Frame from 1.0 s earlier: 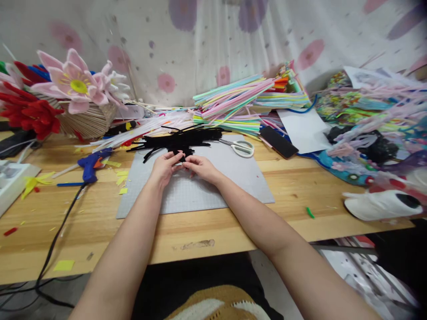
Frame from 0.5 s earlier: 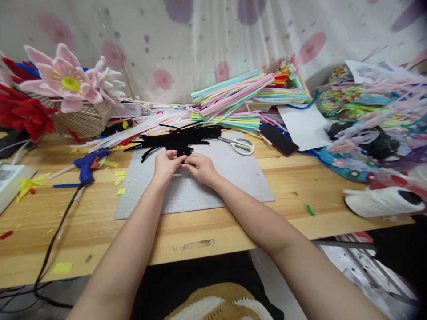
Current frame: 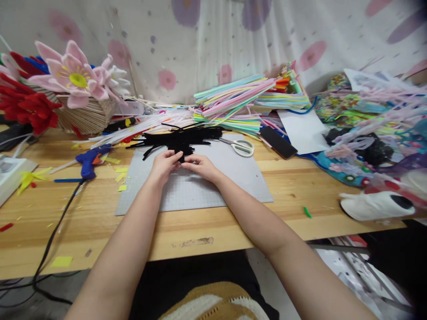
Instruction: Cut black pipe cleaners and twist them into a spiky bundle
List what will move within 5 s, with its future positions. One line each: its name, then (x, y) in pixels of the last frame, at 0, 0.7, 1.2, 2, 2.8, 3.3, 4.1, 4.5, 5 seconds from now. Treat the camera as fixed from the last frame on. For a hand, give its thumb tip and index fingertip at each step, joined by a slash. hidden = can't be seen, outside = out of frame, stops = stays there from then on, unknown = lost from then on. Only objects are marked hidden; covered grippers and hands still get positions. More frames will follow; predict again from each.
left hand: (186, 152)/(178, 154) (183, 151)/(179, 154) (185, 154)/(180, 158) (190, 155)/(186, 162) (185, 159)/(181, 164) (188, 156)/(184, 159) (189, 152)/(185, 161) (186, 150)/(187, 155) (190, 152)/(184, 160)
right hand: (182, 165)/(182, 165) (185, 162)/(187, 164) (189, 163)/(190, 165) (187, 152)/(197, 148) (193, 156)/(195, 161) (185, 169)/(185, 167) (181, 164)/(184, 169) (182, 162)/(182, 162) (185, 161)/(186, 166)

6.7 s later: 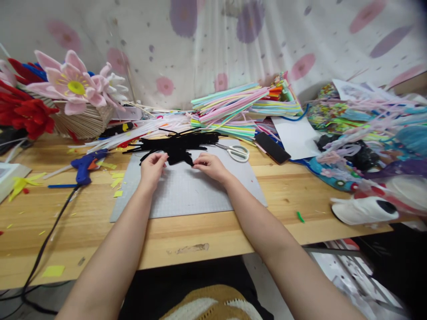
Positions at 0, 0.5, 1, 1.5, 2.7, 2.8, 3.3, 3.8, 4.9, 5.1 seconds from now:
small twisted black pipe cleaner bundle: (189, 160) (213, 150) (215, 152) (221, 154) (217, 157) stops
short black pipe cleaner piece: hidden hidden hidden hidden (180, 163) (175, 169) (174, 172) stops
left hand: (169, 154)/(167, 158) (169, 155)/(167, 157) (167, 159)/(169, 157) (171, 157)/(172, 157) (163, 163)/(163, 152) (159, 163)/(159, 151) (169, 165)/(170, 159) (162, 158)/(162, 150) (174, 159)/(174, 159) (175, 160)/(177, 159)
right hand: (193, 166)/(192, 167) (219, 158)/(216, 157) (223, 157)/(220, 155) (227, 159)/(224, 158) (188, 166)/(186, 164) (189, 162)/(187, 161) (204, 145)/(201, 144) (216, 128)/(212, 128) (172, 169)/(174, 174) (172, 169)/(173, 174)

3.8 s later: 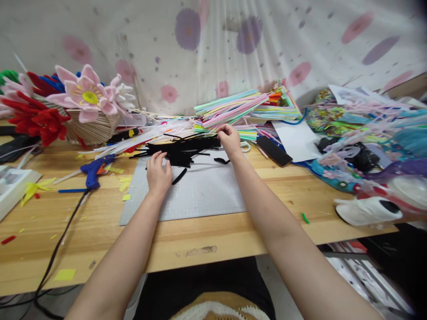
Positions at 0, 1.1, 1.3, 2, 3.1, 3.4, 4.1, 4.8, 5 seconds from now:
short black pipe cleaner piece: (179, 176) (178, 177) (180, 178) (186, 172) (188, 166) (188, 167) (189, 168) (190, 163) (191, 163)
short black pipe cleaner piece: hidden (182, 168) (183, 168) (188, 170) (193, 166) (191, 166) (193, 167) (194, 162) (195, 162)
left hand: (169, 162)/(169, 154) (181, 163)/(181, 163) (183, 164)/(184, 163) (191, 172)/(190, 174) (194, 177)/(196, 177) (194, 177)/(197, 177) (193, 175)/(197, 175) (190, 174)/(194, 175) (189, 174)/(193, 175)
right hand: (221, 133)/(217, 133) (179, 173)/(181, 177) (179, 173)/(180, 177) (186, 174)/(190, 177) (192, 159)/(187, 162) (191, 159)/(185, 164) (191, 156)/(191, 162) (193, 152)/(188, 159) (194, 152)/(190, 159)

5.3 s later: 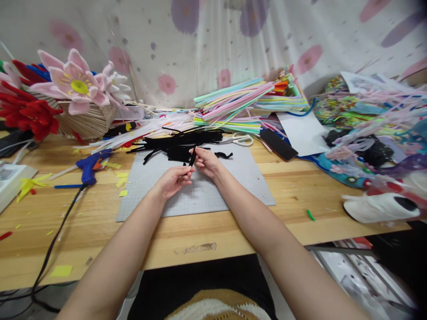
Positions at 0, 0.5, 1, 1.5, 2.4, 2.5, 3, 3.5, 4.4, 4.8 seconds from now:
short black pipe cleaner piece: (191, 158) (194, 161) (192, 161) (183, 172) (180, 169) (183, 173) (180, 167) (183, 165) (183, 173) (185, 172)
short black pipe cleaner piece: (193, 158) (196, 160) (194, 160) (204, 164) (196, 181) stops
left hand: (191, 170)/(195, 170) (199, 170)/(199, 172) (199, 168)/(194, 172) (181, 168)/(175, 167) (182, 167)/(180, 160) (185, 169)/(183, 162) (177, 159)/(171, 156) (180, 158)/(178, 159) (182, 161)/(182, 158) (184, 162)/(179, 162)
right hand: (192, 146)/(191, 152) (194, 146)/(197, 150) (194, 146)/(196, 151) (198, 146)/(199, 153) (186, 162)/(184, 158) (185, 163)/(184, 160) (186, 159)/(190, 155) (183, 165)/(183, 161) (183, 164)/(183, 166) (187, 165)/(188, 168)

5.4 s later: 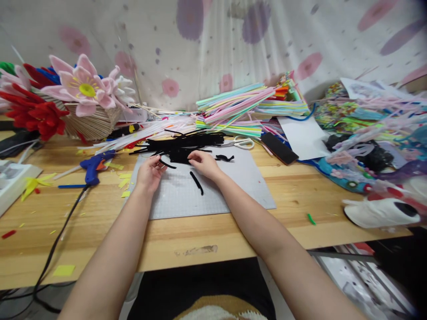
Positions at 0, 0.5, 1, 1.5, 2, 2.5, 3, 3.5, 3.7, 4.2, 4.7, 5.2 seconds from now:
short black pipe cleaner piece: (168, 164) (167, 173) (175, 179) (167, 174) (184, 180) (188, 178) (175, 182) (169, 179) (169, 179) (170, 179) (180, 174) (192, 165)
short black pipe cleaner piece: hidden (176, 164) (185, 175) (180, 163) (191, 160) (191, 166) (189, 162) (163, 175) (165, 175) (165, 174) (180, 174) (192, 164)
left hand: (161, 157)/(158, 157) (165, 162)/(162, 161) (182, 166)/(178, 165) (171, 164)/(170, 160) (186, 165)/(184, 169) (186, 160)/(184, 165) (174, 156)/(181, 160) (163, 156)/(178, 161) (164, 156)/(177, 162) (165, 157)/(177, 160) (181, 160)/(184, 166) (192, 169)/(194, 175)
right hand: (190, 160)/(189, 159) (181, 157)/(181, 157) (180, 160)/(179, 157) (185, 153)/(183, 152) (190, 162)/(192, 159) (194, 156)/(197, 154) (197, 156)/(199, 153) (179, 174)/(175, 176) (177, 177)/(172, 178) (177, 180)/(170, 181) (181, 171)/(180, 173) (190, 154)/(189, 159)

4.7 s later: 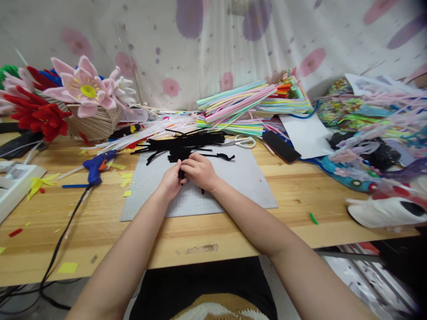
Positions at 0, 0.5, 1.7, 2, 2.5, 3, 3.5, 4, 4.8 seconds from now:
short black pipe cleaner piece: (181, 174) (192, 165) (196, 160) (192, 162) (195, 161) (175, 177) (179, 180) (183, 182) (191, 165)
short black pipe cleaner piece: (203, 191) (203, 191) (203, 191) (203, 191) (203, 191) (191, 174) (196, 168) (193, 161) (196, 160)
short black pipe cleaner piece: (181, 173) (193, 164) (197, 159) (194, 160) (196, 159) (175, 176) (181, 179) (186, 178) (192, 163)
left hand: (181, 159)/(185, 165) (193, 169)/(194, 175) (190, 167)/(189, 169) (196, 164)/(190, 155) (193, 164)/(192, 169) (178, 161)/(176, 165) (188, 165)/(184, 169) (194, 170)/(193, 173) (190, 171)/(187, 174)
right hand: (182, 171)/(180, 173) (190, 154)/(190, 159) (198, 145)/(197, 153) (193, 146)/(192, 154) (194, 144)/(193, 154) (194, 176)/(186, 170) (200, 161)/(201, 156) (196, 162)/(199, 156) (214, 149)/(218, 146)

